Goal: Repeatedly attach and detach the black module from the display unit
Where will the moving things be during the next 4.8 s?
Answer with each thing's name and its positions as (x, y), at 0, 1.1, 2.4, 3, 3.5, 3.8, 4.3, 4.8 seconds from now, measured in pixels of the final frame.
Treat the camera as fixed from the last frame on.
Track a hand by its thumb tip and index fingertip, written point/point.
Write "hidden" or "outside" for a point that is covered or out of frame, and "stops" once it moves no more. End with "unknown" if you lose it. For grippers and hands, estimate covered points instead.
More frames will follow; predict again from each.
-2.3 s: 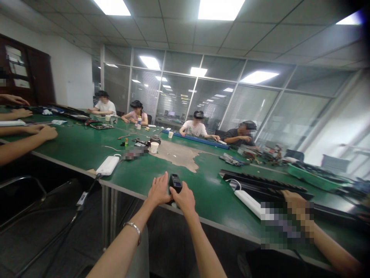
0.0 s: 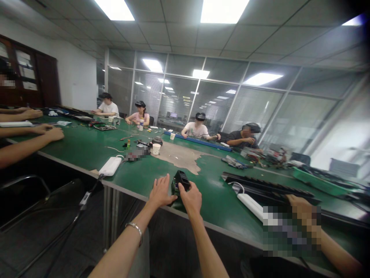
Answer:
black plastic module: (182, 181) (178, 185) (190, 190) (186, 182) (178, 182) (178, 182) (177, 186) (178, 187)
right hand: (182, 184)/(187, 182) (176, 189)/(185, 187) (189, 194)/(201, 189) (187, 185)/(191, 184) (178, 184)/(184, 184) (177, 187)/(183, 186) (175, 190)/(185, 184) (176, 191)/(186, 186)

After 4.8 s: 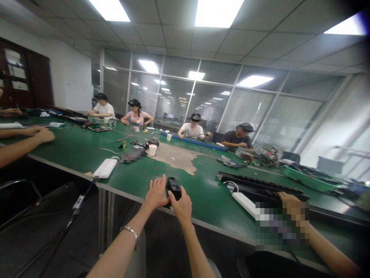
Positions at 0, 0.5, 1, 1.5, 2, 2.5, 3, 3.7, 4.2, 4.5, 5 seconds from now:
black plastic module: (174, 188) (173, 184) (187, 185) (186, 189) (178, 181) (172, 184) (172, 187) (173, 184) (186, 189) (185, 190) (178, 182)
left hand: (170, 195)/(165, 175) (169, 194)/(166, 176) (174, 198)/(169, 184) (175, 199)/(169, 187) (174, 198)/(169, 187) (171, 196)/(165, 177) (169, 195)/(166, 177) (171, 197)/(167, 176) (175, 201)/(167, 176) stops
right hand: (172, 192)/(182, 186) (171, 187)/(178, 186) (186, 187)/(193, 187) (184, 194)/(194, 190) (177, 184)/(183, 183) (172, 187)/(179, 184) (171, 192)/(179, 189) (173, 186)/(178, 185) (186, 191)/(192, 190) (183, 195)/(194, 191) (179, 185)/(184, 184)

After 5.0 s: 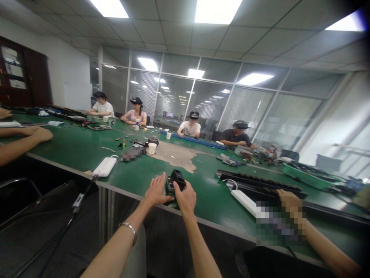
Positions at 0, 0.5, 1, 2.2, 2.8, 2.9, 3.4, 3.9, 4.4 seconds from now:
black plastic module: (177, 180) (171, 183) (171, 185) (186, 190) (184, 189) (184, 189) (182, 183) (172, 180) (170, 186)
left hand: (173, 198)/(165, 173) (168, 194)/(164, 172) (166, 193)/(165, 172) (174, 200)/(165, 173) (170, 202)/(164, 176) (170, 202)/(164, 177) (169, 201)/(164, 179) (168, 199)/(164, 183) (164, 195)/(164, 179)
right hand: (178, 182)/(183, 182) (169, 187)/(176, 186) (169, 190)/(176, 187) (183, 194)/(196, 188) (182, 194)/(190, 191) (182, 194)/(189, 191) (183, 187)/(188, 186) (170, 183)/(177, 180) (167, 190)/(179, 184)

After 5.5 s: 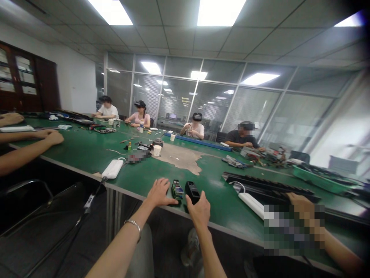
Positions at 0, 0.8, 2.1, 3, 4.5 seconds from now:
black plastic module: (193, 192) (187, 185) (177, 188) (191, 191) (181, 184)
left hand: (177, 205)/(172, 185) (178, 204)/(172, 185) (175, 201)/(173, 179) (178, 203)/(172, 178) (174, 196)/(172, 179)
right hand: (189, 196)/(203, 192) (187, 188)/(194, 185) (176, 193)/(186, 188) (190, 194)/(199, 192) (178, 188)/(187, 183)

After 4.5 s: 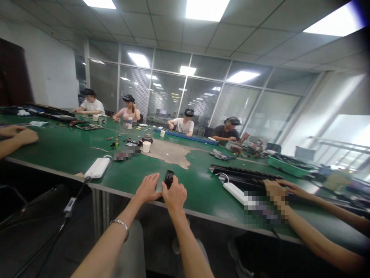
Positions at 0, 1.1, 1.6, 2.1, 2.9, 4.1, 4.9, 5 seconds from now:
black plastic module: (169, 179) (165, 183) (168, 175) (177, 185) (177, 184) (163, 181) stops
left hand: (163, 191)/(161, 175) (158, 190)/(161, 175) (165, 195)/(162, 175) (167, 195)/(161, 177) (167, 195)/(160, 183) (160, 191)/(156, 168) stops
right hand: (166, 183)/(175, 177) (161, 186)/(170, 181) (167, 179)/(172, 174) (175, 187)/(184, 184) (176, 186)/(181, 184) (161, 186)/(167, 182) stops

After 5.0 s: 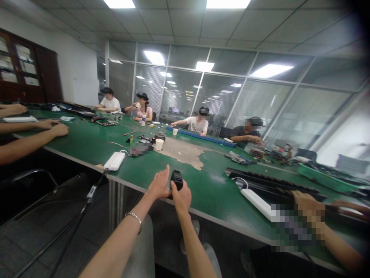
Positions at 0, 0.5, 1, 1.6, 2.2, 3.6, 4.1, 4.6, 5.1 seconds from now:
black plastic module: (177, 180) (192, 180) (190, 183) (190, 184) (179, 175) (190, 174) (191, 184) (191, 185) (183, 176)
left hand: (173, 188)/(169, 166) (179, 192)/(172, 173) (179, 191)/(173, 180) (177, 192)/(174, 184) (175, 191)/(173, 185) (178, 194)/(174, 181) (179, 193)/(175, 181) stops
right hand: (175, 182)/(181, 180) (190, 181)/(196, 180) (186, 188)/(200, 182) (190, 186)/(195, 184) (177, 177)/(182, 176) (189, 179)/(194, 177) (189, 189)/(196, 185) (190, 189)/(196, 185) (181, 179)/(186, 177)

